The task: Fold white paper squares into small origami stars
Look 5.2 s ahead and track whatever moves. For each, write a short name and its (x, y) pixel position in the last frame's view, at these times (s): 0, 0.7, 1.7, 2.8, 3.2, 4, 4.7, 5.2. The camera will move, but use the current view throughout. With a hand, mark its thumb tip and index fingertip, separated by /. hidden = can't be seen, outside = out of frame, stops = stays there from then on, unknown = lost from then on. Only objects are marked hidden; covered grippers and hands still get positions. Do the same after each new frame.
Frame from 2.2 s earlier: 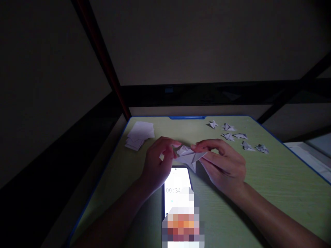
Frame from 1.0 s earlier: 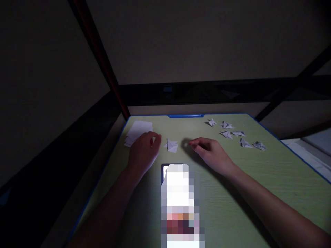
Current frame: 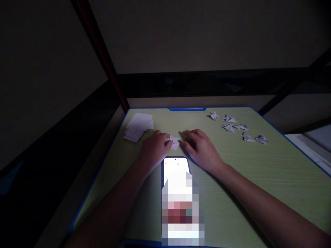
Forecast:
folded white paper star: (174, 142) (176, 140) (181, 143) (180, 147) (180, 147) (180, 146) (180, 146) (186, 138)
left hand: (171, 141)/(169, 139) (176, 148)/(173, 138) (176, 140)/(179, 138) (177, 142)/(176, 146) (177, 142)/(175, 148) (178, 141)/(176, 146) (178, 143)/(174, 148) (176, 138)/(176, 133)
right hand: (184, 142)/(183, 133) (188, 143)/(182, 140) (183, 142)/(189, 148) (185, 146)/(186, 146) (185, 146)/(186, 147) (188, 141)/(186, 142) (187, 144)/(187, 147) (194, 138)/(193, 139)

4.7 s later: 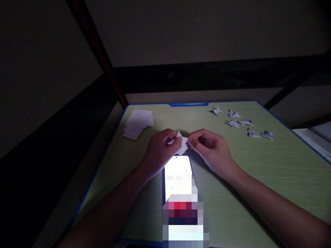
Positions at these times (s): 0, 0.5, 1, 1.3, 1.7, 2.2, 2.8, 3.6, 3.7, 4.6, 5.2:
folded white paper star: (182, 143) (187, 134) (189, 141) (189, 141) (186, 141) (185, 141) (183, 140) stops
left hand: (180, 140)/(175, 145) (177, 135)/(177, 129) (169, 134)/(171, 138) (170, 136)/(172, 139) (170, 137)/(172, 139) (171, 136)/(172, 140) (172, 137)/(172, 141) (172, 138)/(172, 141) (172, 138)/(173, 141) stops
right hand: (188, 141)/(189, 143) (196, 135)/(196, 135) (205, 133)/(198, 130) (204, 141)/(188, 135) (194, 145)/(184, 132) (188, 146)/(185, 132) (186, 147)/(184, 136) (187, 144)/(185, 134) stops

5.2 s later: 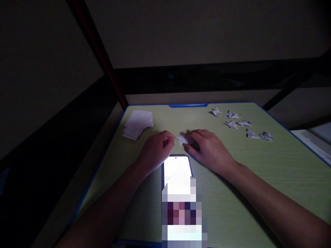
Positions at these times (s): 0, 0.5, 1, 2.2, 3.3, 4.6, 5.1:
folded white paper star: (184, 139) (185, 140) (184, 135) (179, 137) (176, 137) (178, 139) (178, 139)
left hand: (173, 142)/(173, 143) (173, 142)/(174, 144) (178, 136)/(173, 133) (180, 140)/(176, 144) (178, 140)/(176, 143) (182, 145)/(181, 144) (181, 144)/(182, 144)
right hand: (187, 145)/(185, 137) (186, 145)/(185, 136) (189, 144)/(187, 132) (189, 148)/(186, 144) (186, 151)/(181, 144) (185, 153)/(180, 143) (184, 156)/(178, 145)

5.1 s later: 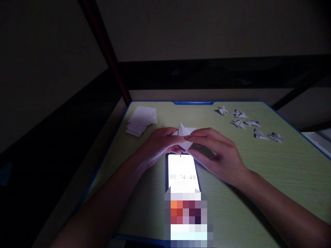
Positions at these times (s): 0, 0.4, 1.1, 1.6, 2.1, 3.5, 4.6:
folded white paper star: (185, 136) (184, 133) (186, 138) (186, 137) (185, 141) (190, 146) (189, 138)
left hand: (187, 141)/(188, 141) (186, 136)/(183, 140) (191, 143)/(187, 148) (190, 142)/(190, 141) (187, 142)/(187, 142) (189, 146)/(186, 152) (187, 142)/(190, 142)
right hand: (190, 153)/(185, 142) (194, 142)/(193, 137) (195, 144)/(196, 146) (196, 141)/(195, 142) (195, 144)/(195, 146) stops

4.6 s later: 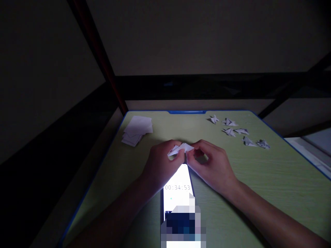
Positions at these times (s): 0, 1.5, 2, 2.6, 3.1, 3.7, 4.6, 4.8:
left hand: (181, 151)/(184, 151) (184, 149)/(186, 152) (186, 147)/(189, 149) (185, 148)/(187, 145) (185, 147)/(185, 149) (185, 147)/(186, 149) (188, 151)/(187, 150) (188, 152)/(187, 151)
right hand: (188, 155)/(189, 157) (188, 157)/(185, 150) (190, 147)/(188, 146) (185, 150)/(187, 149) (184, 153)/(187, 153) (187, 150)/(187, 149) (191, 144)/(189, 149) (189, 147)/(187, 147)

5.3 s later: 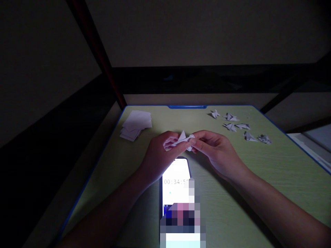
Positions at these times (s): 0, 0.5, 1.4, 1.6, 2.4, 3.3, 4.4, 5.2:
left hand: (190, 145)/(188, 144) (189, 143)/(189, 147) (184, 141)/(184, 146) (185, 141)/(185, 145) (186, 140)/(183, 146) (187, 140)/(182, 150) (191, 149)/(187, 156) (188, 144)/(186, 147)
right hand: (189, 141)/(189, 142) (190, 141)/(189, 144) (184, 145)/(188, 152) (184, 146)/(187, 153) (185, 148)/(188, 156) (186, 147)/(188, 154) (193, 143)/(195, 155) (187, 146)/(191, 153)

